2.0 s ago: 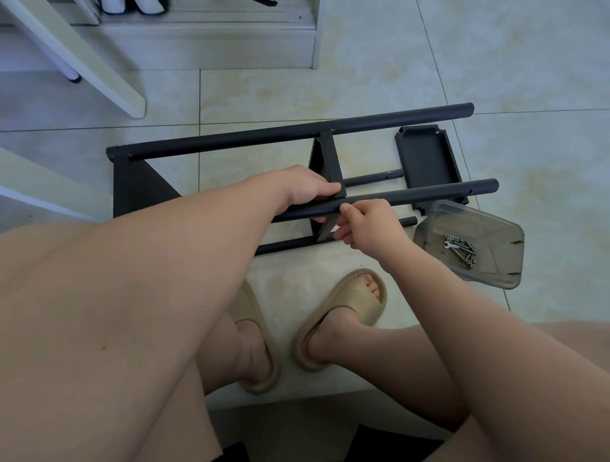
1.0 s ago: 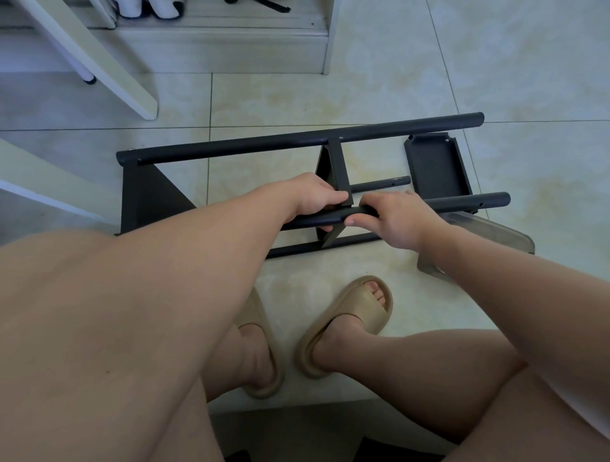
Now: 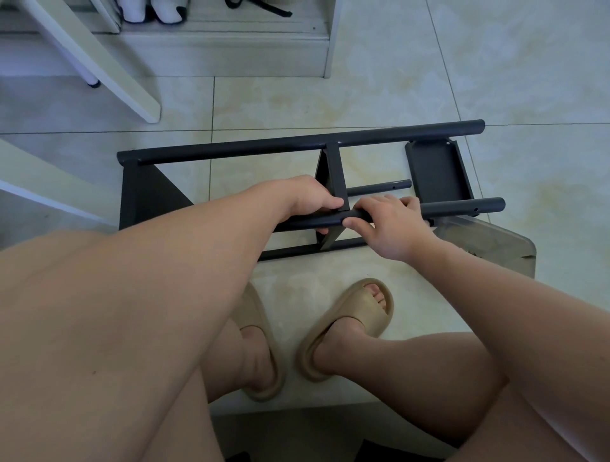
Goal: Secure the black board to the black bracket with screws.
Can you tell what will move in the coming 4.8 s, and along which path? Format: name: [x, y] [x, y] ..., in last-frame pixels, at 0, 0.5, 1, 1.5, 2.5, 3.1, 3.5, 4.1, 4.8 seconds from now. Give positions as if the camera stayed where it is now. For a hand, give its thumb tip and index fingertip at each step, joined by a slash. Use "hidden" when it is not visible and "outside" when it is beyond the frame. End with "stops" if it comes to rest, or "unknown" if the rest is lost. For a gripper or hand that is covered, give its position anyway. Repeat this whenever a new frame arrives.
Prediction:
black metal rack frame with shelves: [334, 183] [326, 164] [379, 157] [336, 160] [328, 168] stops
left hand: [341, 202]/[336, 218] [323, 174]/[316, 189] [381, 166]/[375, 179] [336, 171]/[329, 185] [426, 228]/[418, 234] [447, 254]/[434, 239] [435, 265]/[432, 258] [435, 268]/[432, 259] [436, 260]/[420, 248]
right hand: [346, 213]/[358, 215] [332, 184]/[343, 185] [390, 175]/[396, 173] [340, 180]/[348, 180] [487, 256]/[492, 226] [485, 268]/[479, 256] [470, 279]/[466, 266] [453, 274]/[457, 273] [462, 267]/[460, 264]

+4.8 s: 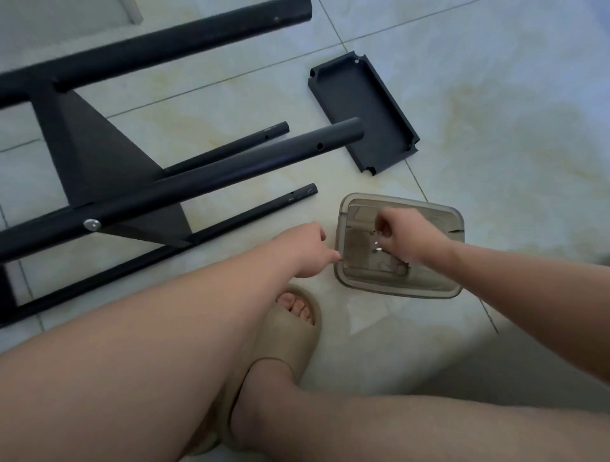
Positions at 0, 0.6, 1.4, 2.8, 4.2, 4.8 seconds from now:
black metal rack frame with shelves: [91, 171] [91, 171] [91, 171] [199, 270] [201, 280] [201, 279]
silver screw: [92, 225] [92, 225] [92, 225] [206, 356] hidden hidden
left hand: [341, 250]/[323, 234] [98, 132]/[148, 186] outside [166, 338]/[191, 323] [177, 302]/[184, 307] [182, 330]/[198, 329]
right hand: [381, 236]/[378, 233] [188, 121]/[200, 137] outside [200, 350]/[251, 337] [181, 391]/[174, 251] [184, 384]/[177, 250]

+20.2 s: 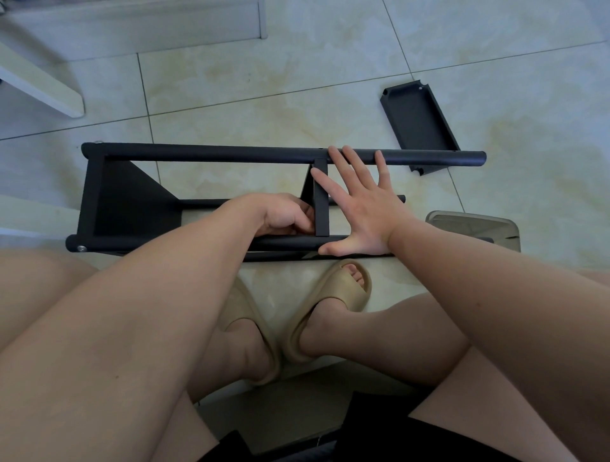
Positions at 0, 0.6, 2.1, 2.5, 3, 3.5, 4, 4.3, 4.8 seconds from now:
left hand: [308, 235]/[320, 224] [310, 238]/[320, 238] [313, 236]/[318, 241] [311, 237]/[317, 236] [315, 239]/[319, 242] [309, 238]/[318, 238] [310, 238]/[322, 231] [312, 234]/[317, 239] [310, 233]/[321, 236]

